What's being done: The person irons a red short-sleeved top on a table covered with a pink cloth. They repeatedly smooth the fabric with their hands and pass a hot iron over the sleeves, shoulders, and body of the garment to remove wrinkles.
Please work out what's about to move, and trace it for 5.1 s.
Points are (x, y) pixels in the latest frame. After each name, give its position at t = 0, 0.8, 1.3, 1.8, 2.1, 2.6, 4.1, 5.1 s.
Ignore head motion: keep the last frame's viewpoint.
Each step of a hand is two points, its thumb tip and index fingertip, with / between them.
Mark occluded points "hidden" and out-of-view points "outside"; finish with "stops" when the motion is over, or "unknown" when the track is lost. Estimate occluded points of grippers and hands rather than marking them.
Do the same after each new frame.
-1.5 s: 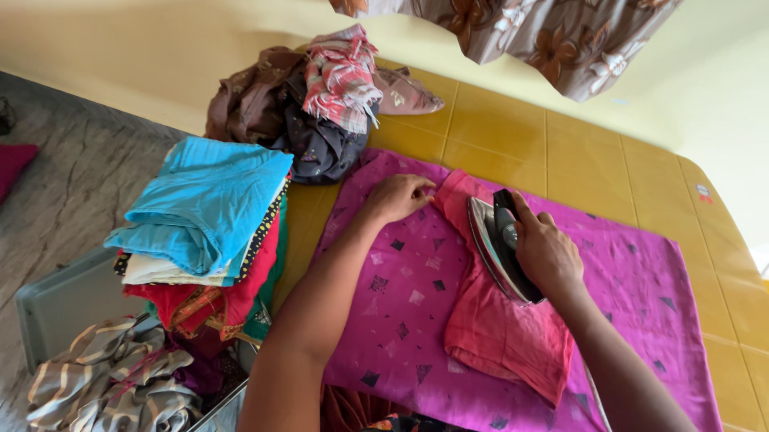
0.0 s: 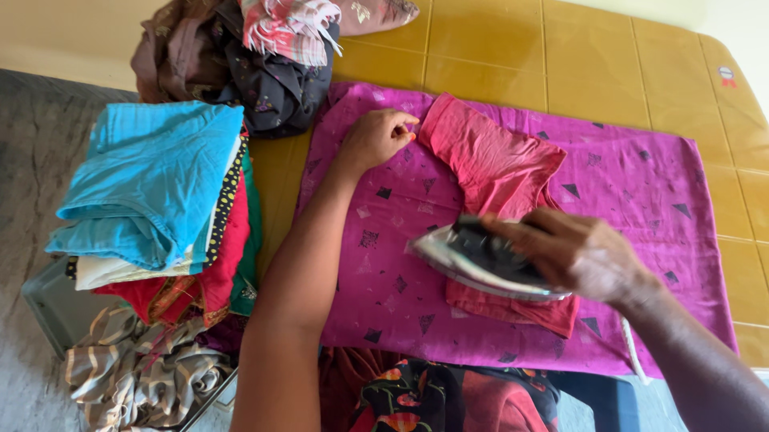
black and silver clothes iron: (490, 262) (520, 287) (527, 273) (554, 277) (535, 259) (538, 232) (551, 194) (533, 266)
left hand: (412, 136)/(414, 119) (414, 122)/(423, 107) (464, 307)/(471, 288) (452, 316)/(461, 304) (452, 316)/(458, 305) (447, 315)/(452, 306) stops
right hand: (525, 256)/(484, 226) (550, 285)/(517, 251) (550, 269)/(534, 213) (580, 276)/(564, 217) (564, 254)/(545, 190) (552, 220)/(571, 166) (560, 166)/(567, 113) (539, 261)/(512, 220)

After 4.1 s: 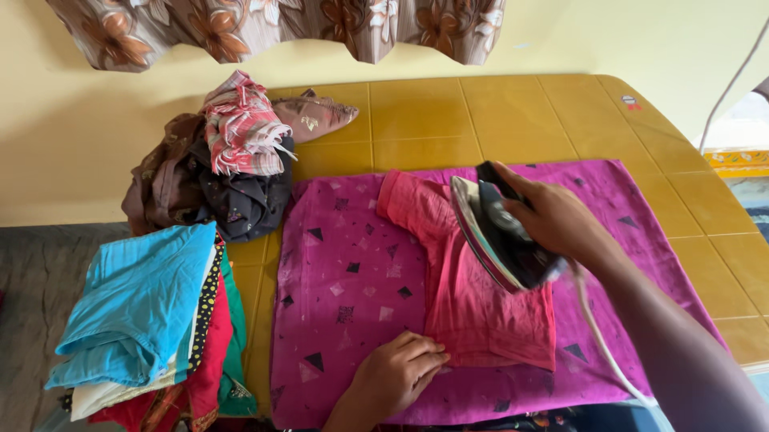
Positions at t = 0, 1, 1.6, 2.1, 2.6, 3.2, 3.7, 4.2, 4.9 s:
black and silver clothes iron: (505, 230) (507, 301) (502, 278) (476, 242) (441, 211) (437, 192) (452, 205) (450, 218) (469, 272)
left hand: (440, 371)/(445, 357) (439, 370)/(446, 355) (444, 370)/(451, 356) (443, 373)/(453, 359) (441, 376)/(450, 359) (441, 378)/(449, 364) (392, 204)/(394, 206) (394, 201)/(388, 189) (394, 198)/(387, 187)
right hand: (504, 205)/(496, 161) (510, 294)/(477, 262) (506, 257)/(498, 215) (476, 224)/(461, 185) (436, 193)/(423, 159) (430, 170)/(424, 135) (440, 189)/(423, 157) (449, 194)/(451, 156) (471, 255)/(454, 212)

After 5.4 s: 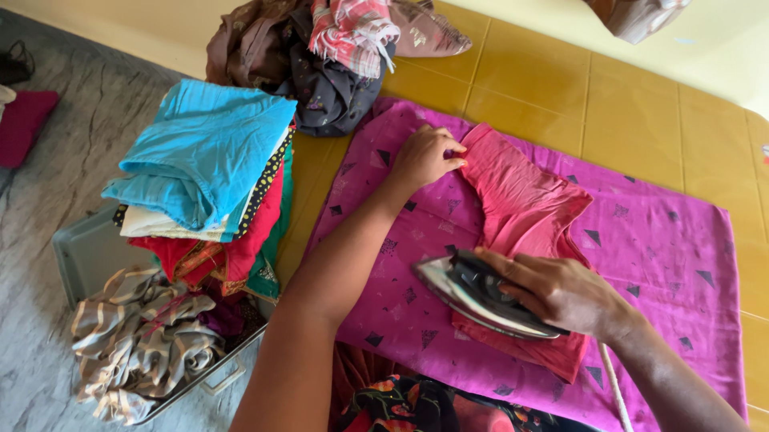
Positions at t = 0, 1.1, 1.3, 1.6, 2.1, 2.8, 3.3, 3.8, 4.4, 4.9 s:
black and silver clothes iron: (490, 295) (548, 328) (563, 307) (556, 282) (567, 277) (563, 243) (580, 204) (573, 195) (538, 209) (527, 189)
left hand: (463, 164)/(462, 148) (459, 166)/(458, 151) (459, 171)/(457, 151) (459, 172)/(459, 145) (497, 205)/(498, 195) (479, 302)/(479, 291) (480, 302)/(483, 293) (488, 236)/(493, 201) (454, 216)/(441, 159) (450, 220)/(439, 159)
right hand: (504, 294)/(482, 247) (557, 316)/(543, 267) (577, 288)/(585, 238) (572, 261)/(597, 221) (577, 277)/(591, 219) (581, 227)/(615, 193) (600, 182)/(635, 151) (584, 183)/(598, 148) (552, 201)/(547, 162) (536, 172)/(534, 135)

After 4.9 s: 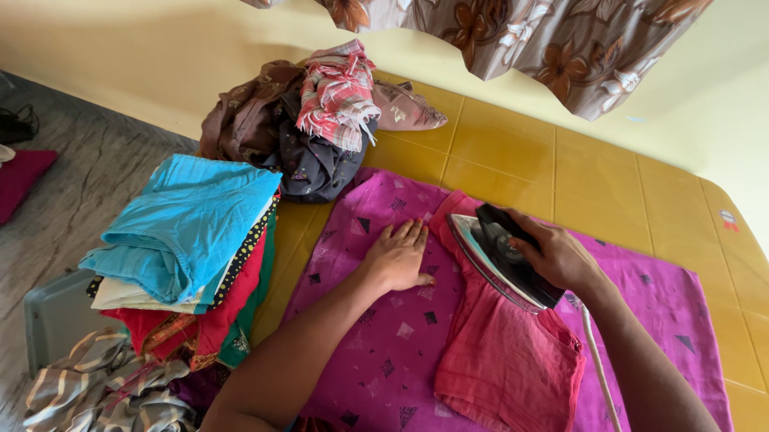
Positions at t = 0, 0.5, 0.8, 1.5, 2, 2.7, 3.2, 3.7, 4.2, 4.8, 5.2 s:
black and silver clothes iron: (505, 258) (490, 244) (484, 232) (508, 249) (505, 272) (491, 339) (470, 373) (492, 403) (692, 341) (666, 367) (620, 371)
left hand: (433, 285)/(422, 225) (434, 287)/(423, 226) (447, 285)/(442, 232) (445, 278)/(440, 232) (444, 277)/(440, 231) (421, 258)/(443, 236) (446, 269)/(452, 234) (471, 317)/(485, 273) (466, 308)/(481, 268) (447, 418)/(462, 387) (442, 418)/(464, 387)
right hand: (512, 242)/(508, 207) (495, 227)/(494, 194) (492, 215)/(495, 182) (512, 234)/(512, 202) (511, 251)/(526, 222) (498, 328)/(497, 283) (482, 380)/(449, 332) (518, 415)/(477, 374) (714, 370)/(696, 299) (688, 416)/(676, 342) (659, 412)/(654, 341)

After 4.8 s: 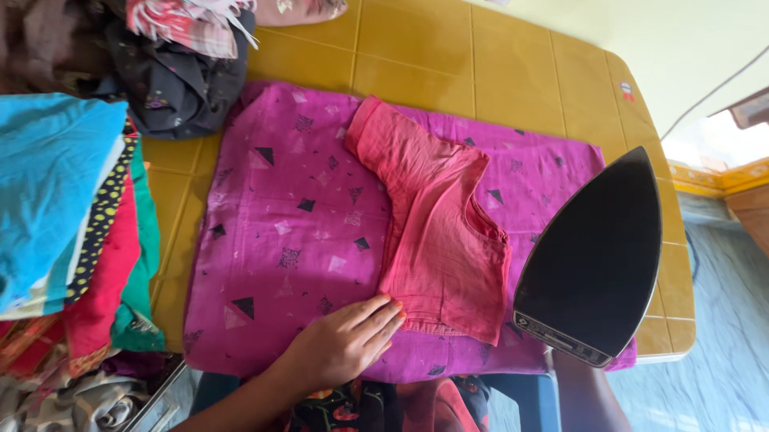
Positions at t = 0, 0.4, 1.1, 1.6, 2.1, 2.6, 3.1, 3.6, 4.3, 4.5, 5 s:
black and silver clothes iron: (595, 262) (552, 272) (497, 263) (480, 228) (485, 187) (480, 184) (481, 202) (485, 299) (579, 269) (581, 265) (591, 262)
left hand: (388, 348)/(400, 315) (383, 349)/(402, 314) (388, 348)/(406, 315) (386, 348)/(403, 317) (383, 349)/(402, 318) (382, 354)/(400, 329) (379, 349)/(397, 330) (382, 349)/(393, 332) (384, 350)/(390, 330) (379, 349)/(388, 331) (374, 245)/(359, 247)
right hand: (613, 305)/(604, 235) (588, 307)/(583, 237) (512, 259)/(521, 215) (493, 219)/(503, 180) (498, 166)/(513, 139) (487, 166)/(499, 131) (486, 187)/(489, 144) (493, 295)/(481, 236) (595, 258)/(599, 216) (599, 250)/(603, 215) (604, 242)/(642, 207)

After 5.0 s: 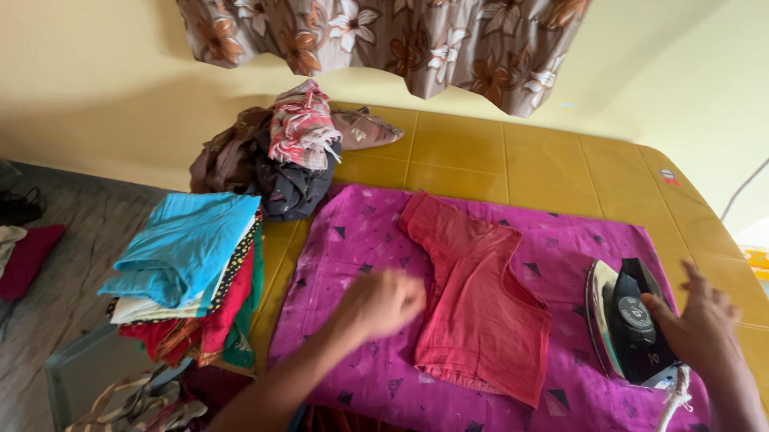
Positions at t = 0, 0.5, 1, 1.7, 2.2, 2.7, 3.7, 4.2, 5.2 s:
black and silver clothes iron: (631, 324) (631, 324) (631, 324) (631, 324) (624, 316) (606, 288) (536, 277) (531, 269) (515, 288)
red short-sleeved top: (478, 295) (484, 293) (485, 317) (479, 294) (489, 314) stops
left hand: (420, 295)/(409, 298) (439, 213)/(428, 206) (483, 317)/(486, 314) (442, 204)/(445, 209) (466, 301)/(482, 285) (471, 341)/(474, 304) (472, 356)/(478, 322) (473, 362)/(475, 344) (457, 351)/(448, 293)
right hand: (642, 300)/(675, 265) (540, 323)/(549, 293) (523, 335)/(531, 313) (518, 336)/(520, 317) (622, 320)/(646, 309) (623, 289)/(646, 260) (555, 269)/(559, 237) (544, 261)/(549, 230) (536, 276)/(536, 242)

